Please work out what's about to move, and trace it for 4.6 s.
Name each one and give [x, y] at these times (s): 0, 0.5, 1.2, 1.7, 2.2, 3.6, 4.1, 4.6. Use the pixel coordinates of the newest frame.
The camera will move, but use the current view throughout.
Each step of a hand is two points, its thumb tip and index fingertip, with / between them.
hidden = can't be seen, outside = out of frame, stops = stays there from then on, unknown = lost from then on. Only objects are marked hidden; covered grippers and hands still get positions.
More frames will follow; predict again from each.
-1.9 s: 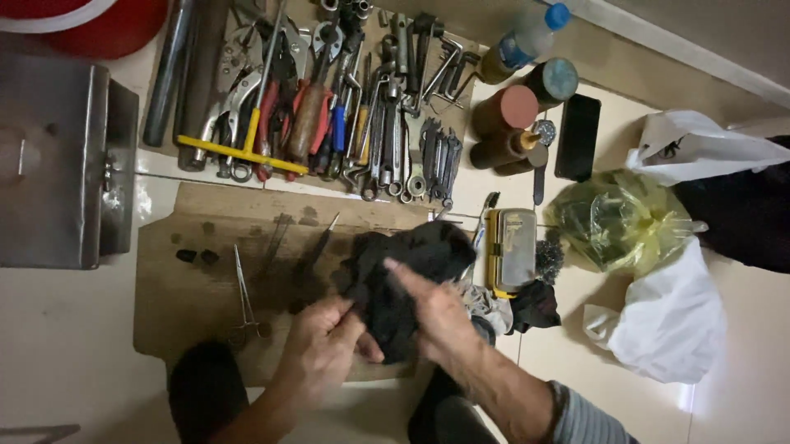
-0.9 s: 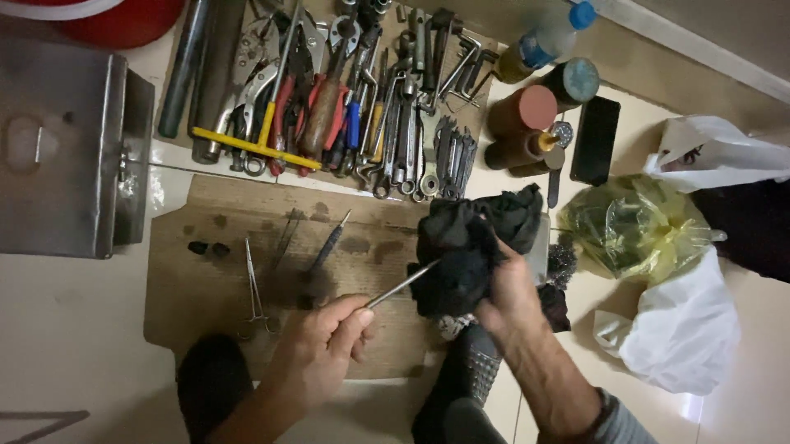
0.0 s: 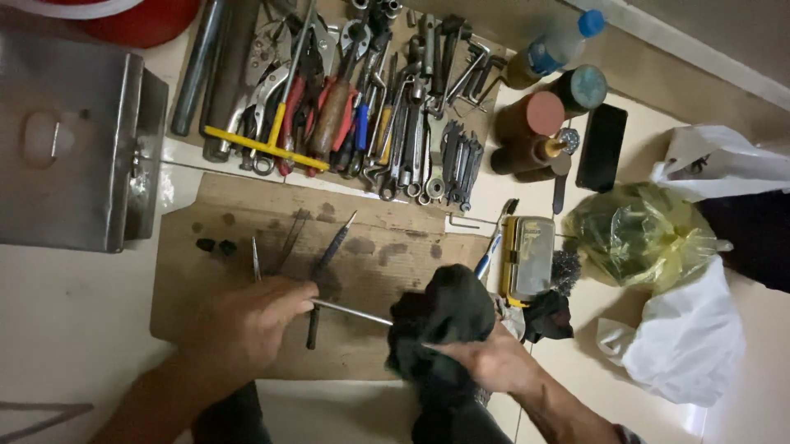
black rag: [444, 323] [439, 320] [431, 293] [450, 265] [470, 275] [398, 291] stops
long L-shaped hex key: [364, 314] [363, 268] [416, 259] [393, 305] [405, 318] [367, 281] [366, 260] [401, 214]
left hand: [294, 306]/[316, 301] [391, 300]/[397, 316] [373, 318]/[368, 332] [355, 327]/[355, 330] [356, 349]/[367, 350] [365, 311]/[378, 305] [352, 292]/[371, 296] [313, 273]/[340, 283]
right hand: [463, 356]/[437, 342] [471, 328]/[445, 302] [425, 321]/[415, 309] [433, 274]/[430, 262] [460, 312]/[449, 286] [382, 325]/[389, 336] [396, 278]/[391, 261] [405, 221]/[402, 229]

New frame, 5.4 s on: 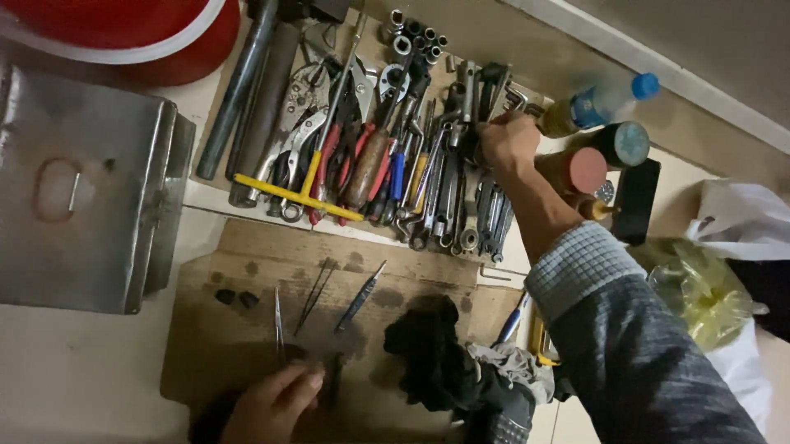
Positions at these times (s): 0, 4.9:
long L-shaped hex key: [509, 101] [491, 74]
right hand: [480, 130]/[489, 128] [496, 98]/[501, 79]

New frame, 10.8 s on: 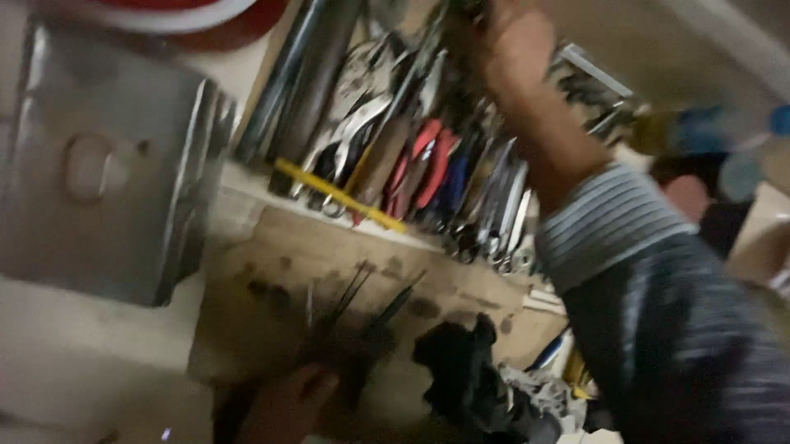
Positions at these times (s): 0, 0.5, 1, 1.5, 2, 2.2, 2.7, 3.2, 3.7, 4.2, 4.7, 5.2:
bunch of large sockets: hidden hidden hidden hidden [521, 13] [512, 141] [434, 321] [440, 325] stops
left hand: [333, 381]/[330, 378] [337, 391]/[336, 391] [334, 390]/[329, 402] [335, 388]/[333, 379] [340, 386]/[334, 378] [345, 382]/[346, 379] [358, 398]/[356, 390] [354, 396]/[350, 388] [345, 397]/[344, 388] [345, 390]/[340, 390] [341, 394]/[337, 381] [334, 395]/[335, 381]
right hand: [486, 27]/[496, 26] [482, 58]/[481, 50] [521, 57]/[509, 52] [489, 20]/[472, 30] [495, 12]/outside [525, 146]/[510, 145] [457, 338]/[444, 305] [502, 234]/[504, 226] [493, 30]/outside [496, 8]/[505, 6] [496, 38]/[507, 16] [502, 30]/[504, 14]

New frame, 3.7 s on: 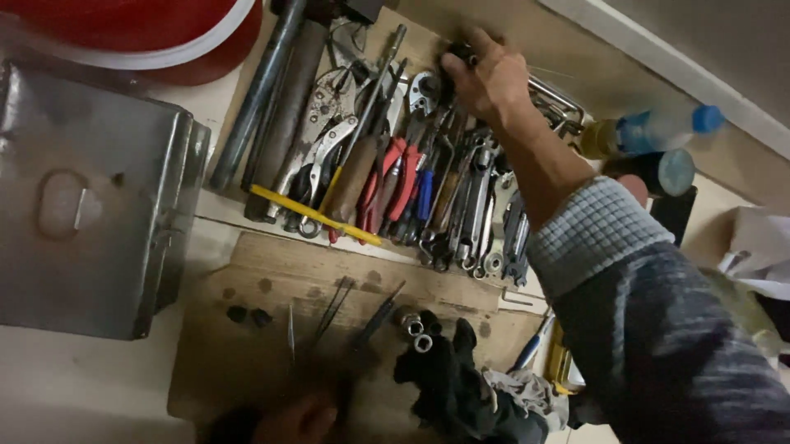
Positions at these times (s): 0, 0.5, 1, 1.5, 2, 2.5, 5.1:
bunch of small sockets: [463, 55] [463, 49] [462, 53] [458, 55] [404, 275] [379, 361] [390, 364]
left hand: [332, 414]/[331, 406] [332, 407]/[328, 408] [328, 412]/[324, 400] [321, 414]/[322, 399] [338, 416]/[334, 408] [375, 395]/[369, 354] unknown
right hand: [447, 54]/[462, 25] [448, 35]/[457, 33] [450, 61]/[458, 41] [455, 53]/[456, 40] [415, 273]/[386, 281] [388, 392]/[374, 375] [475, 89]/[490, 99]

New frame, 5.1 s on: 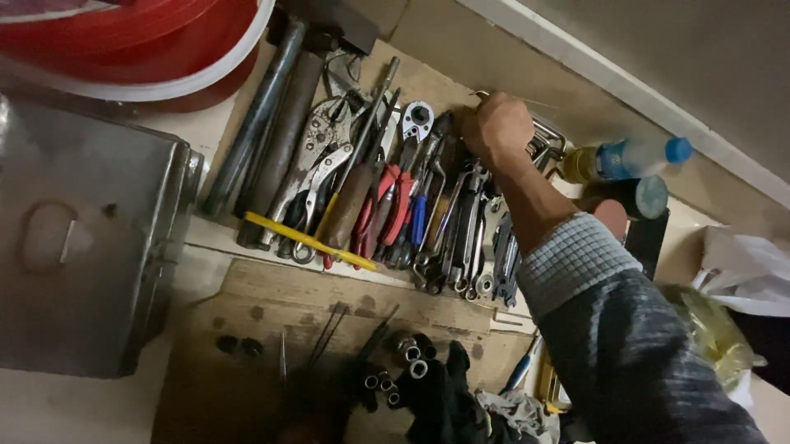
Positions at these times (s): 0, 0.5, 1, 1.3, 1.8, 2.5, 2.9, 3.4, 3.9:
small metal socket: hidden hidden [465, 152] [449, 320] outside outside outside [386, 443] outside
right hand: [460, 118]/[474, 127] [475, 132]/[469, 134] [474, 143]/[473, 158] [458, 331]/[452, 315] outside outside [401, 442]/[400, 415] outside/[414, 424] outside

